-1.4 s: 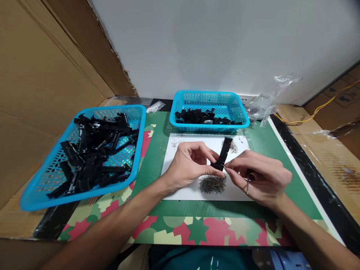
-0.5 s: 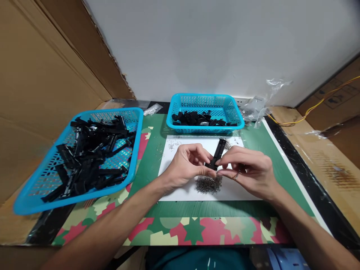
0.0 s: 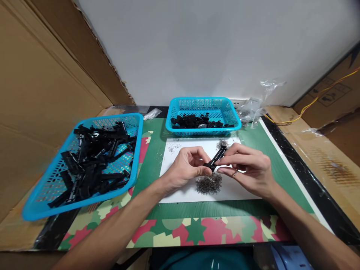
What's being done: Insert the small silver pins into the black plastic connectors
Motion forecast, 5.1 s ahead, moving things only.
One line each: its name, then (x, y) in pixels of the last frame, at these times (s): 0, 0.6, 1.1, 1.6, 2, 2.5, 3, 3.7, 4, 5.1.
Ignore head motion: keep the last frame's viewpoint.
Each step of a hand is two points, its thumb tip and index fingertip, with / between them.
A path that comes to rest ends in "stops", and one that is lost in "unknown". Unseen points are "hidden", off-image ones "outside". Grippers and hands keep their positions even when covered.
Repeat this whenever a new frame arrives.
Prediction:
black plastic connector: (217, 158) (217, 159) (217, 159) (217, 159) (219, 161) (213, 156) (210, 158) (209, 159) (209, 159) (213, 160)
left hand: (214, 175)/(207, 167) (216, 180)/(204, 168) (217, 181)/(204, 169) (217, 179)/(203, 169) (217, 174)/(208, 167) (212, 160)/(213, 154) (208, 160)/(211, 154) (207, 161)/(211, 157) (207, 159)/(212, 159) (212, 163)/(213, 160)
right hand: (220, 168)/(216, 166) (219, 170)/(216, 168) (219, 171)/(217, 169) (222, 170)/(216, 167) (227, 161)/(219, 167) (224, 154)/(218, 157) (221, 160)/(216, 162) (219, 162)/(213, 164) (218, 164)/(212, 167) (216, 159)/(213, 160)

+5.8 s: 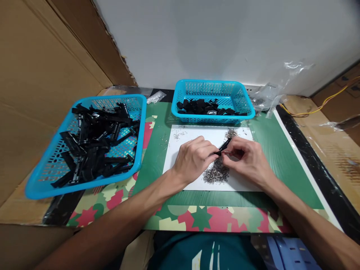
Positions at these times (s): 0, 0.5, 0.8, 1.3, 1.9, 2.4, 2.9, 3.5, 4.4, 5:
black plastic connector: (222, 149) (222, 149) (222, 150) (222, 150) (223, 150) (220, 151) (220, 151) (219, 151) (221, 152) (225, 141)
thin metal pick tool: hidden hidden hidden hidden hidden hidden (232, 138) (230, 138) (249, 125) (263, 116)
left hand: (218, 155)/(217, 154) (219, 155)/(217, 153) (218, 155)/(218, 153) (219, 154)/(219, 151) (219, 155)/(218, 152) (218, 154)/(217, 155) (217, 154)/(217, 154) (219, 153)/(219, 153) (219, 154)/(217, 157) (216, 147)/(218, 141)
right hand: (224, 155)/(228, 160) (225, 155)/(228, 161) (225, 155)/(231, 162) (225, 154)/(224, 157) (237, 136)/(233, 137) (223, 142)/(225, 146) (222, 142)/(225, 145) (221, 142)/(223, 148) (221, 144)/(223, 149) (265, 115)/(258, 116)

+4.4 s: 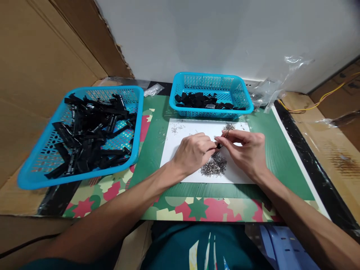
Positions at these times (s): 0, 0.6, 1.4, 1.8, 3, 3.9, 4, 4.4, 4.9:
black plastic connector: (218, 146) (222, 135) (208, 124) (205, 122) (219, 135) (219, 140) stops
thin metal pick tool: (247, 119) (260, 110) hidden hidden hidden hidden hidden hidden hidden
left hand: (216, 148)/(214, 151) (213, 140)/(215, 135) (206, 124)/(205, 125) (209, 126)/(208, 125) (214, 150)/(215, 151) (215, 154)/(218, 155) (214, 153)/(218, 155) (212, 150)/(216, 154) (216, 153)/(218, 154)
right hand: (218, 137)/(220, 143) (262, 109)/(256, 110) (215, 146)/(211, 146) (218, 145)/(217, 148) (232, 128)/(233, 134) (228, 137)/(225, 137) (224, 140)/(224, 140) (223, 142)/(225, 142) (227, 141)/(226, 145)

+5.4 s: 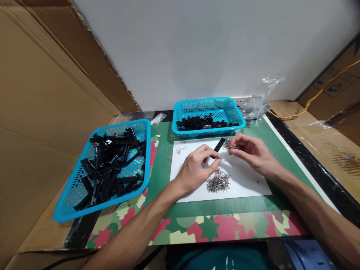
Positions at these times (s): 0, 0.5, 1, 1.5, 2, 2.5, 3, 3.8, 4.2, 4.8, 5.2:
black plastic connector: (218, 147) (221, 146) (219, 148) (219, 148) (221, 150) (222, 160) (225, 162) stops
left hand: (219, 162)/(222, 161) (230, 165)/(225, 163) (227, 164)/(219, 164) (223, 161)/(221, 163) (222, 161)/(220, 165) (222, 164)/(227, 158) (222, 167)/(229, 162) (222, 166)/(228, 161) (224, 166)/(228, 162) (223, 168)/(229, 163) (221, 169)/(229, 168)
right hand: (230, 150)/(231, 148) (224, 164)/(226, 158) (222, 161)/(222, 169) (222, 159)/(223, 165) (223, 160)/(222, 164) (235, 154)/(238, 160) (234, 160)/(235, 164) (234, 161)/(235, 165) (231, 161)/(237, 166) (238, 145)/(232, 144) (227, 150)/(233, 155)

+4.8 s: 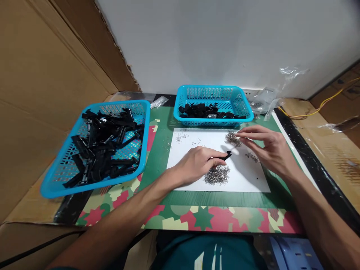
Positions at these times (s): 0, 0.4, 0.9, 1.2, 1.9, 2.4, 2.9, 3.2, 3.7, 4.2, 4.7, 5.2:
black plastic connector: (224, 157) (224, 157) (224, 156) (223, 148) (211, 103) (209, 108) hidden hidden hidden hidden hidden hidden
black plastic connector: hidden hidden hidden hidden hidden hidden hidden hidden hidden hidden (119, 105) (214, 141)
left hand: (223, 161)/(229, 157) (220, 162)/(229, 161) (218, 161)/(226, 155) (222, 151)/(225, 147) (223, 100)/(219, 105) (220, 109)/(216, 111) (207, 110)/(206, 115) (153, 110)/(154, 116) (128, 141)/(129, 140) (127, 139)/(127, 138) (134, 107)/(137, 100) (220, 126)/(221, 135)
right hand: (243, 139)/(236, 138) (230, 143)/(236, 149) (230, 144)/(236, 153) (239, 133)/(241, 143) (242, 132)/(242, 142) (243, 130)/(244, 142) (232, 146)/(229, 151) (227, 163)/(225, 164) (227, 162)/(225, 165) (228, 160)/(227, 164) (232, 152)/(230, 157) (232, 157)/(229, 162)

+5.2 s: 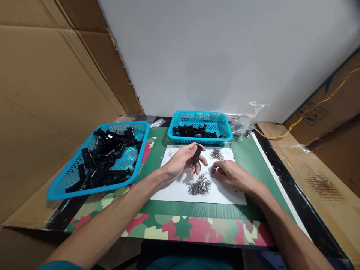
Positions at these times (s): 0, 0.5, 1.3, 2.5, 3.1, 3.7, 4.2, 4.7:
black plastic connector: (196, 156) (202, 162) (192, 149) (203, 157) (205, 152) (206, 158) (207, 159) (210, 158)
left hand: (200, 144)/(204, 152) (202, 154)/(207, 151) (198, 151)/(200, 148) (207, 163)/(205, 168) (204, 160)/(208, 163) (211, 169)/(207, 157) (209, 170)/(207, 159) (207, 167)/(214, 160)
right hand: (216, 172)/(213, 176) (214, 171)/(215, 172) (215, 161)/(217, 163) (212, 165)/(209, 167) (213, 165)/(210, 165) (211, 166)/(208, 166) (210, 168)/(207, 169) (211, 166)/(209, 166)

